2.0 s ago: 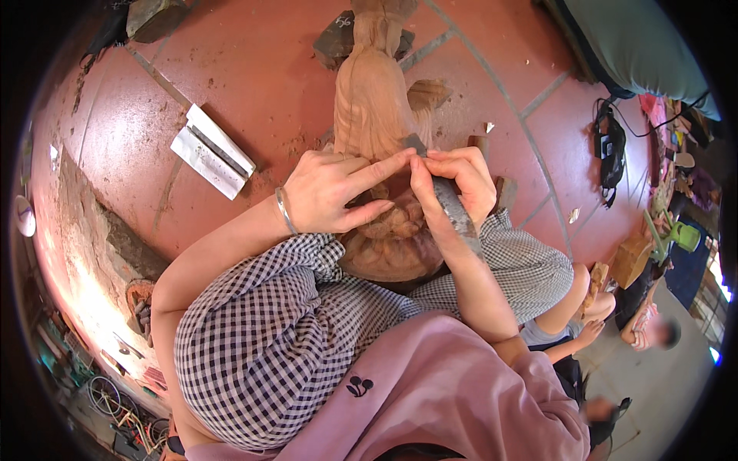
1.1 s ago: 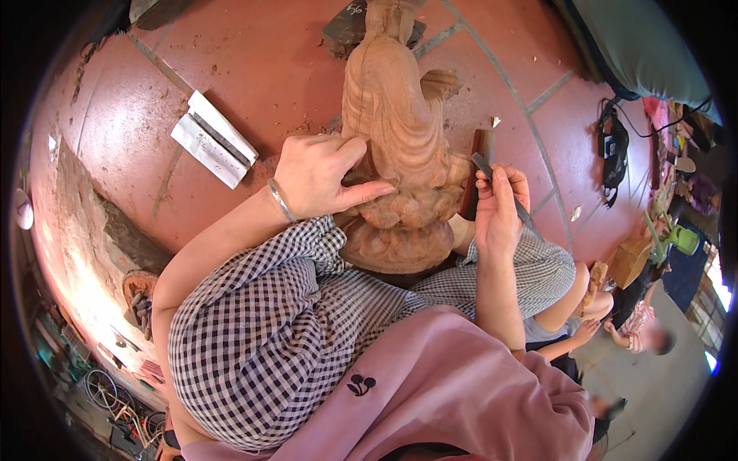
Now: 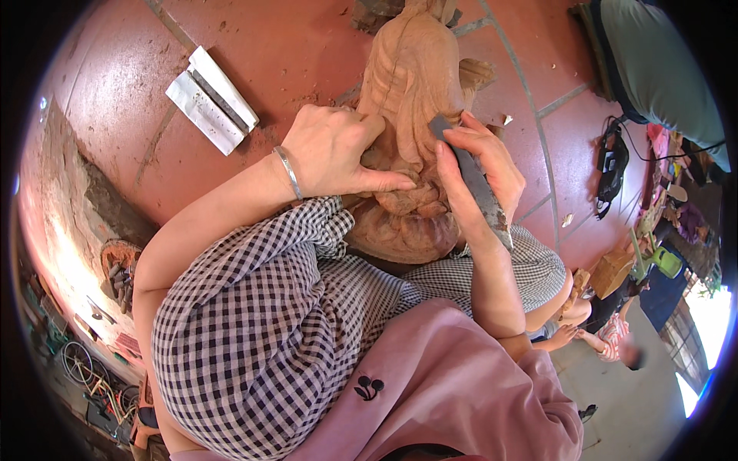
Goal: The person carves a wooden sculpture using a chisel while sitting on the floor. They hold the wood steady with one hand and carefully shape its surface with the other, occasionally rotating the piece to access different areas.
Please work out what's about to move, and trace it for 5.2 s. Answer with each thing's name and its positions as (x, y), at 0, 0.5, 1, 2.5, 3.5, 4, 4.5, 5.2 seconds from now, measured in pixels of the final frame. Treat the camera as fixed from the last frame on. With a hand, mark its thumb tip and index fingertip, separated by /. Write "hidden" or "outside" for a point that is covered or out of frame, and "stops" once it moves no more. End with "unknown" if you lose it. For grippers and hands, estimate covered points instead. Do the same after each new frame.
short pointed steel scraper blade: (474, 179) (486, 173) (489, 187) (485, 91) (486, 80) (479, 85) (487, 75) (574, 13)
left hand: (404, 189)/(360, 137) (405, 190)/(361, 139) (402, 188)/(360, 137) (396, 193)/(353, 148) (400, 194)/(362, 148) (398, 194)/(359, 148) (397, 194)/(358, 148) (409, 194)/(360, 155)
right hand: (447, 146)/(454, 136) (454, 147)/(460, 139) (455, 147)/(459, 139) (475, 122)/(465, 108) (480, 112)/(458, 104) (466, 121)/(451, 105) (468, 112)/(459, 98) (554, 25)/(551, 10)

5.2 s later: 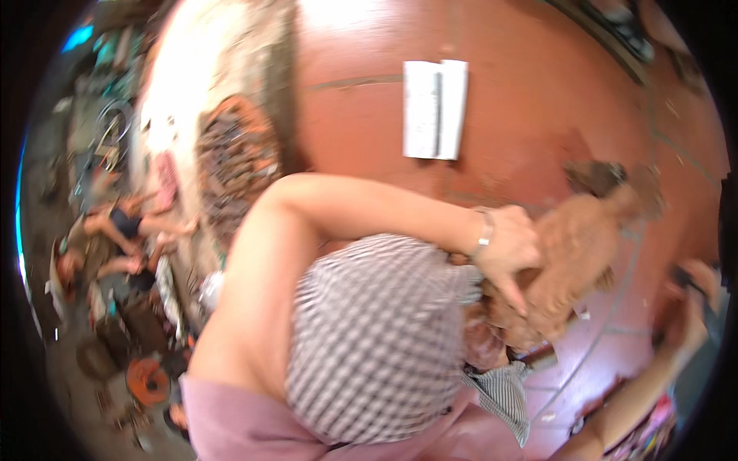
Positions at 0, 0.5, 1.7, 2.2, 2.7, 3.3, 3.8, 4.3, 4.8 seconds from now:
carved wooden statue: (558, 265) (571, 260) (545, 257) (535, 239) (532, 234) (521, 210) (517, 216) (519, 224) (522, 242)
short pointed steel scraper blade: (690, 282) hidden (571, 345) (560, 340) (561, 330) (563, 339) (562, 353) (569, 354) (571, 349)
left hand: (513, 314)/(504, 259) (527, 315)/(521, 264) (501, 269)/(530, 204) (488, 250)/(520, 196) (492, 239)/(521, 191) (531, 220)/(546, 181) (516, 206)/(530, 175) (491, 199)/(507, 174) (454, 215)/(474, 197)
right hand: (673, 281)/(680, 270) (696, 334)/(700, 326) (580, 324)/(583, 320) (571, 307)/(576, 305) (573, 301)/(576, 301) (574, 315)/(577, 311) (568, 330)/(566, 326) (578, 332)/(575, 326) (567, 328)/(572, 327)

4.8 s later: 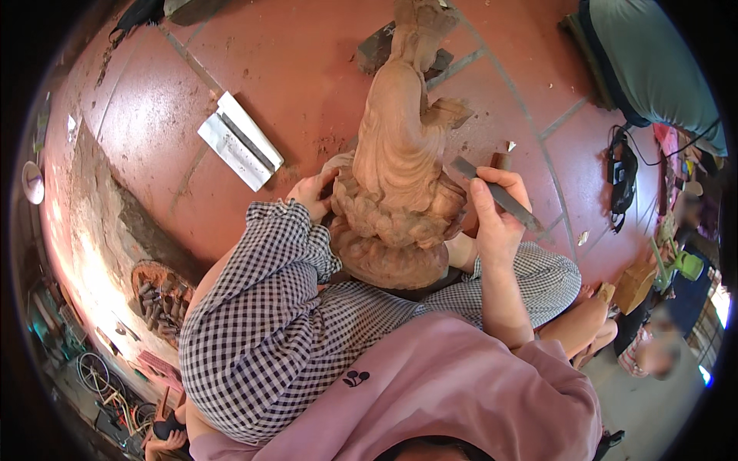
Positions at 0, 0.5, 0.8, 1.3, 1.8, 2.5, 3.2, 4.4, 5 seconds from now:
carved wooden statue: (398, 159) (398, 159) (397, 161) (397, 161) (399, 162) (398, 165) (396, 167) (403, 167) (346, 158)
short pointed steel scraper blade: (498, 194) (464, 201) (461, 200) (451, 204) (480, 193) (478, 198) (437, 215) (508, 179) (404, 179)
left hand: (328, 195)/(330, 168) (328, 198)/(335, 166) (332, 198)/(337, 166) (333, 195)/(338, 164) (330, 194)/(336, 165) (330, 193)/(336, 164) (333, 189)/(339, 163) (336, 191)/(336, 163) (322, 153)/(337, 153)
right hand: (473, 184)/(479, 177) (442, 186)/(454, 175) (438, 179)/(450, 169) (429, 173)/(438, 166) (461, 165)/(472, 162) (457, 174)/(459, 157) (431, 176)/(435, 168) (500, 154)/(490, 144) (384, 170)/(396, 161)

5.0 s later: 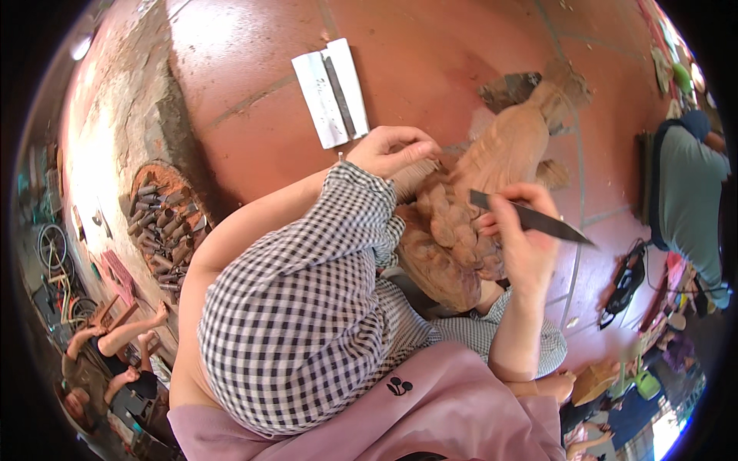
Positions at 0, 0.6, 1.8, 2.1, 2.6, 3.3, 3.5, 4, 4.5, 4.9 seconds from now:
carved wooden statue: (490, 184) (490, 184) (490, 184) (490, 184) (490, 184) (499, 198) (497, 195) (489, 195) stops
short pointed steel scraper blade: (530, 218) (322, 85) (317, 96) stops
long round-ended steel scraper blade: (339, 97) (339, 97) (338, 92) (323, 82) (545, 231) (567, 265) (555, 267) (532, 262) (535, 253) (541, 271)
left hand: (429, 148)/(435, 155) (324, 110)/(324, 110) (349, 114)/(338, 118) (337, 104)/(337, 106) (447, 221)/(451, 210) (429, 250)/(421, 229) stops
right hand: (493, 196)/(504, 194) (454, 147)/(464, 119) (440, 152)/(442, 136) (437, 154)/(439, 137) (487, 242)/(505, 180) (538, 230)/(546, 228) (524, 222)/(536, 220) (516, 204)/(523, 207) (518, 198)/(525, 201) (521, 213)/(529, 216)

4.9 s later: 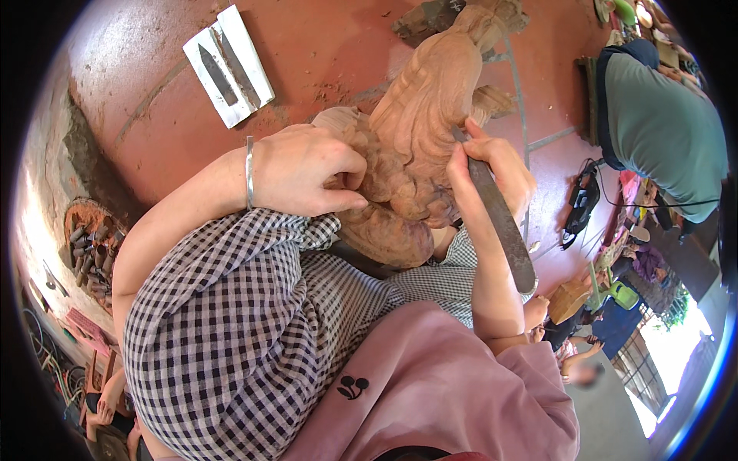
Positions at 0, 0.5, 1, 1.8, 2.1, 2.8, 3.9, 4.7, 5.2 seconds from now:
long round-ended steel scraper blade: (498, 212) (485, 198) (504, 210) (505, 201) (520, 202) (497, 221) (522, 204) (533, 197) (511, 191)
left hand: (361, 205)/(345, 188) (350, 206)/(337, 185) (352, 204)/(338, 185) (348, 206)/(336, 186) (342, 210)/(336, 188) (339, 212)/(336, 186) (340, 212)/(337, 186) (344, 206)/(334, 184) (341, 196)/(336, 183)
right hand: (461, 148)/(470, 150) (451, 143)/(458, 142) (461, 155)/(468, 154) (465, 160)/(475, 157) (484, 168)/(491, 164) (451, 170)/(455, 169) (458, 167)/(466, 163) (489, 166)/(494, 162) (459, 162)/(466, 162)

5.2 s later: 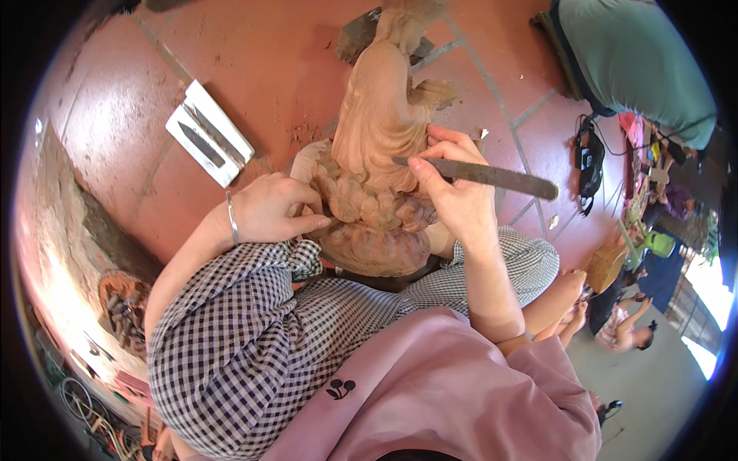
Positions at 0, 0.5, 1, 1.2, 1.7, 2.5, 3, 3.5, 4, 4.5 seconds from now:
carved wooden statue: (378, 144) (385, 134) (392, 132) (392, 132) (380, 133) (368, 128) (389, 136) stops
long round-ended steel scraper blade: (479, 174) (484, 140) (491, 130) (494, 135) (484, 137) (473, 137) (491, 167) (505, 167) (512, 172) (476, 213)
left hand: (322, 225)/(316, 215) (342, 211)/(320, 205) (354, 253)/(354, 218) (347, 247)/(362, 216) (330, 258)/(350, 222) (334, 251)/(356, 226) (350, 251)/(425, 247) (351, 252)/(428, 243) (354, 255)/(429, 246) (359, 260)/(431, 249)
right hand: (416, 163)/(426, 161) (429, 141)/(434, 144) (434, 135)/(440, 136) (433, 138)/(438, 137) (421, 137)/(427, 136) (415, 133)/(416, 130) (434, 158)/(440, 156) (445, 151)/(446, 151) (460, 148)/(463, 152) (448, 177)/(452, 163)

